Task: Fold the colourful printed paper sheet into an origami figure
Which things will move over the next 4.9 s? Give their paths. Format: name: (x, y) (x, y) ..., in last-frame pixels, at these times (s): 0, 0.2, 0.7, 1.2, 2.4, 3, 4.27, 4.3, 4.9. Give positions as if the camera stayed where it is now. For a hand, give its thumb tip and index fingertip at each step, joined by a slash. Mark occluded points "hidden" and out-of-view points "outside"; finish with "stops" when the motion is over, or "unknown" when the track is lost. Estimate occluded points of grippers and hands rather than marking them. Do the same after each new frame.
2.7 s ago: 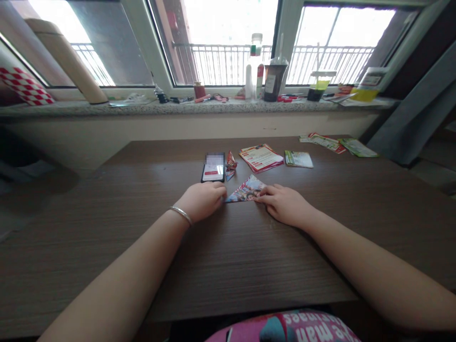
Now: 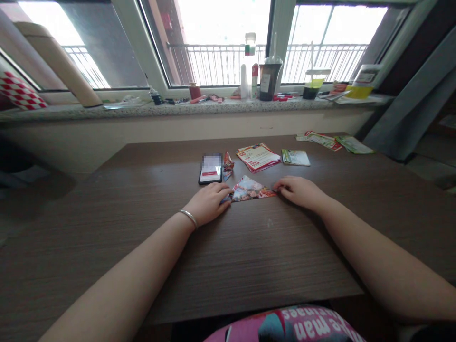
left hand: (230, 202)/(233, 193) (232, 203)/(234, 199) (234, 207)/(236, 191) (233, 202)/(236, 189) (236, 201)/(238, 189) (237, 211)/(243, 198) (247, 214)/(243, 215) (246, 212)/(242, 216) (243, 209)/(237, 213)
right hand: (280, 189)/(274, 192) (268, 192)/(266, 189) (267, 199)/(262, 191) (268, 195)/(266, 193) (265, 198)/(264, 200) (264, 204)/(262, 206) (262, 206)/(260, 209) (262, 207)/(260, 209) (261, 209)/(258, 212)

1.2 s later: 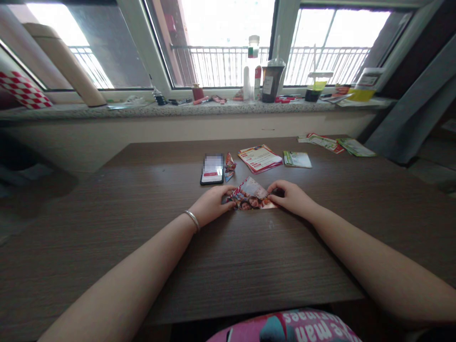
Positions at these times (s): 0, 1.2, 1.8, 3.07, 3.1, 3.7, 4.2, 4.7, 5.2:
left hand: (235, 203)/(237, 190) (238, 202)/(240, 191) (239, 212)/(245, 200) (249, 215)/(244, 217) (248, 213)/(244, 217) (244, 210)/(238, 214) (237, 204)/(233, 208) (236, 205)/(232, 207) (240, 205)/(245, 203)
right hand: (270, 197)/(268, 195) (267, 200)/(265, 202) (265, 205)/(264, 207) (264, 208)/(262, 210) (264, 208)/(262, 210) (263, 211)/(260, 213) (261, 207)/(255, 210) (259, 210)/(254, 211) (261, 204)/(256, 204)

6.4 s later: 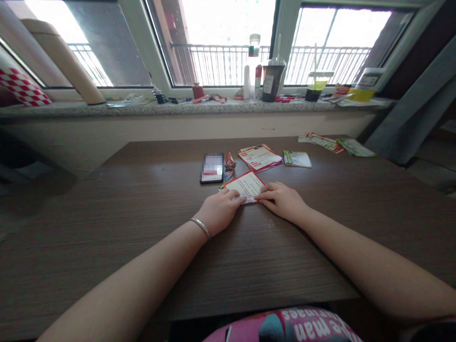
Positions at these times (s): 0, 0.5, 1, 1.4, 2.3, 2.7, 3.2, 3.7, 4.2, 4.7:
left hand: (238, 205)/(247, 200) (241, 207)/(246, 200) (244, 211)/(247, 198) (245, 213)/(247, 198) (246, 212)/(248, 198) (249, 214)/(251, 199) (253, 219)/(257, 200) stops
right hand: (260, 201)/(256, 201) (260, 201)/(255, 200) (260, 200)/(258, 201) (260, 200)/(257, 201) (261, 200)/(260, 201) (262, 200)/(260, 201) (266, 199)/(264, 201) (270, 201)/(265, 203) (270, 203)/(266, 204) (273, 203)/(270, 205)

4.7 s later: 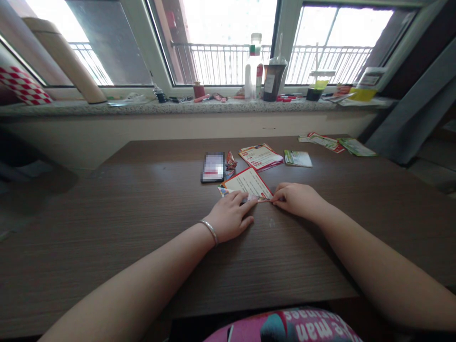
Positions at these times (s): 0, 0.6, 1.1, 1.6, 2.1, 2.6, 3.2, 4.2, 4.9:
left hand: (254, 219)/(257, 201) (254, 219)/(257, 201) (254, 217)/(257, 199) (255, 217)/(259, 200) (242, 216)/(246, 204) (235, 212)/(236, 210) (233, 206)/(232, 207) (248, 218)/(254, 210) (248, 219)/(256, 211)
right hand: (275, 202)/(272, 204) (283, 199)/(281, 202) (266, 204)/(260, 203) (263, 204)/(262, 204) (263, 203)/(263, 205) (264, 203)/(264, 205) (264, 202)/(265, 202) (256, 201)/(262, 176) (267, 190)/(276, 168)

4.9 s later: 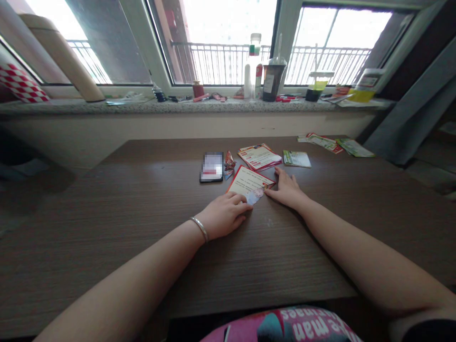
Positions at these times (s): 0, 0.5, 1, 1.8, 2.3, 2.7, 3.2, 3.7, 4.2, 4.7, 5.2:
colourful printed paper sheet: (249, 186) (249, 187) (251, 187) (255, 202) (248, 205) (253, 192) (250, 189) (255, 188) (263, 189) stops
left hand: (245, 218)/(253, 211) (245, 218)/(253, 211) (244, 218)/(253, 212) (241, 211)/(246, 206) (240, 206)/(243, 195) (245, 214)/(249, 200) (238, 204)/(242, 197) (241, 212)/(248, 198) (246, 224)/(256, 197) (248, 225)/(253, 198) (251, 232)/(256, 201)
right hand: (265, 189)/(274, 168) (271, 183)/(282, 163) (281, 179)/(284, 166) (266, 193)/(257, 178) (261, 220)/(250, 203) (257, 215)/(253, 194) (258, 213)/(249, 194) (260, 200)/(262, 203) (265, 193)/(268, 196) (266, 190)/(271, 192) (271, 189)/(275, 193)

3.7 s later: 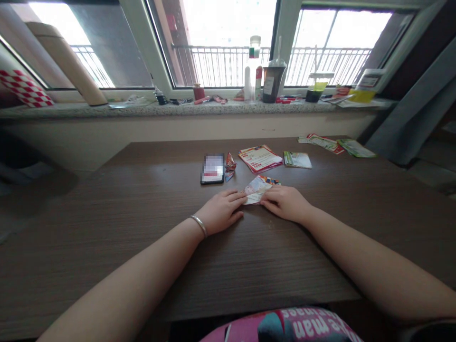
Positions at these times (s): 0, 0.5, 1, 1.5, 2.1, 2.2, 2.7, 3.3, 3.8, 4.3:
colourful printed paper sheet: (257, 190) (264, 191) (265, 192) (268, 192) (269, 192) (270, 192) (274, 184) stops
left hand: (243, 214)/(250, 200) (248, 226)/(258, 200) (251, 228)/(255, 201) (254, 234)/(258, 203) (254, 232)/(261, 207) stops
right hand: (262, 202)/(264, 205) (267, 195)/(269, 198) (268, 192)/(273, 194) (273, 191)/(277, 195) (275, 193)/(278, 195) (276, 193)/(279, 195) (261, 201)/(264, 202) stops

